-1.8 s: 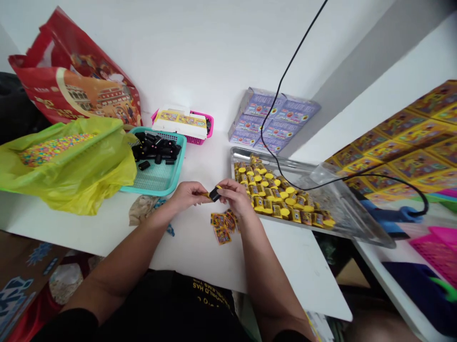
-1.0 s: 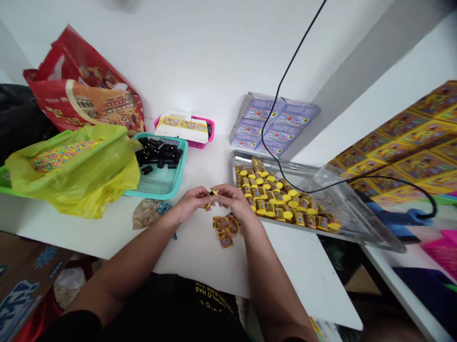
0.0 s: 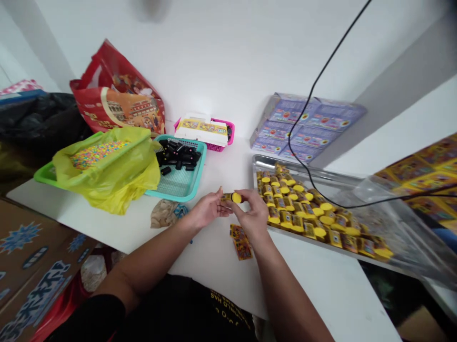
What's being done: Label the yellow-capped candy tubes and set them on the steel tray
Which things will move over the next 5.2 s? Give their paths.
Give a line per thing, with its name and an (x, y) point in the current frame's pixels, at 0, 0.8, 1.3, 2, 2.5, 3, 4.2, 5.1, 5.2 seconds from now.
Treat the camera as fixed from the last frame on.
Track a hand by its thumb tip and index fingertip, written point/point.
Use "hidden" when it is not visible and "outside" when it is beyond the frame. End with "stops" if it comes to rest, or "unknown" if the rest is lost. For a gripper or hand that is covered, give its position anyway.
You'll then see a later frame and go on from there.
yellow-capped candy tube: (231, 199) (221, 194) (222, 196) (221, 195) (218, 195) (219, 196) (224, 199) (222, 196) (223, 196)
printed yellow label: (226, 200) (221, 191) (222, 193) (221, 192) (217, 192) (220, 194) (224, 197) (223, 193) (223, 193)
left hand: (223, 189)/(228, 198) (220, 189)/(223, 190) (221, 190)/(224, 194) (221, 190)/(223, 194) (221, 189)/(220, 191) (222, 191)/(221, 195) (225, 196)/(221, 200) (222, 189)/(224, 195) (224, 190)/(225, 196)
right hand: (229, 201)/(232, 195) (222, 203)/(221, 192) (224, 203)/(221, 197) (223, 202)/(221, 197) (222, 202)/(221, 194) (225, 202)/(221, 199) (221, 205)/(224, 193) (224, 202)/(221, 195) (225, 202)/(221, 198)

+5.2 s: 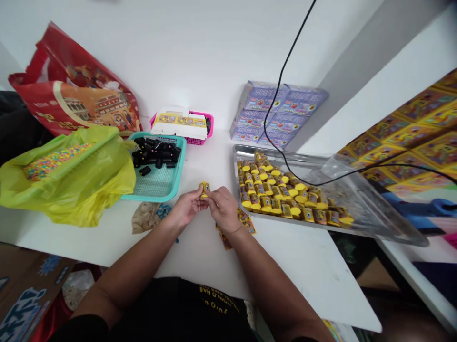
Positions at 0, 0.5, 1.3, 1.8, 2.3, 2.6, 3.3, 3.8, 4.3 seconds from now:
yellow-capped candy tube: (204, 191) (204, 191) (203, 189) (205, 190) (204, 192) (203, 194) (203, 193) (209, 192) (337, 201)
left hand: (204, 185)/(207, 191) (204, 187)/(205, 191) (203, 185)/(207, 188) (205, 188)/(208, 191) (202, 184)/(205, 190) (203, 186)/(203, 189) (203, 183)/(204, 190) (206, 183)/(211, 195) (221, 201)/(214, 206)
right hand: (207, 197)/(203, 194) (205, 197)/(202, 191) (207, 196)/(205, 190) (209, 195)/(206, 195) (208, 193)/(205, 189) (206, 195)/(201, 191) (204, 195)/(202, 191) (206, 198)/(207, 189) (332, 196)/(341, 196)

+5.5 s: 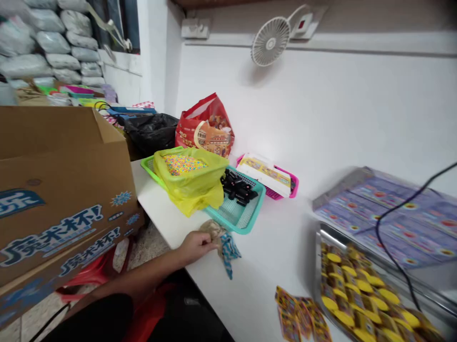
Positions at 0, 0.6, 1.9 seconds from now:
beige and blue cloth: (220, 241) (220, 239) (192, 219)
left hand: (216, 244)/(204, 248) (225, 252)/(214, 254) (201, 233)/(204, 225)

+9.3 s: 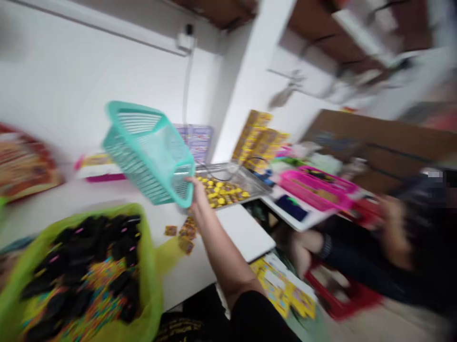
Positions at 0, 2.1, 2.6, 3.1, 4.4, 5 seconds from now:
teal plastic basket: (151, 155) hidden hidden (156, 176) (127, 164) (127, 164)
bag-lined basket of colorful candies: (82, 280) (82, 280) (82, 280) (110, 307) (116, 294) (116, 294)

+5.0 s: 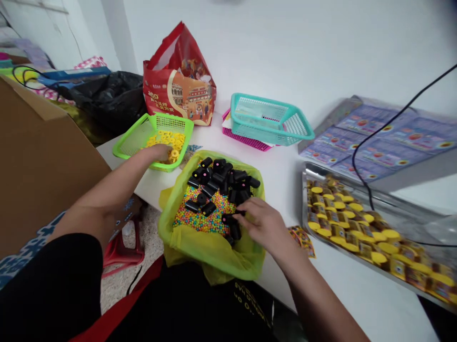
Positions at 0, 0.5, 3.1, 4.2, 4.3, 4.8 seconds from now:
handful of yellow plastic rings: (172, 154) (168, 149) (233, 149) (284, 215) stops
uncapped black tube: hidden hidden (240, 223) (282, 207) (271, 206) (254, 215)
left hand: (166, 163)/(170, 154) (166, 159)/(167, 154) (239, 154)/(238, 145) (289, 220)/(289, 211) (281, 219)/(276, 209) (266, 234)/(258, 212)
right hand: (239, 213)/(238, 212) (227, 214)/(223, 216) (237, 229)/(239, 221) (276, 213)/(280, 207) (275, 217)/(275, 207) (295, 231)/(290, 234)

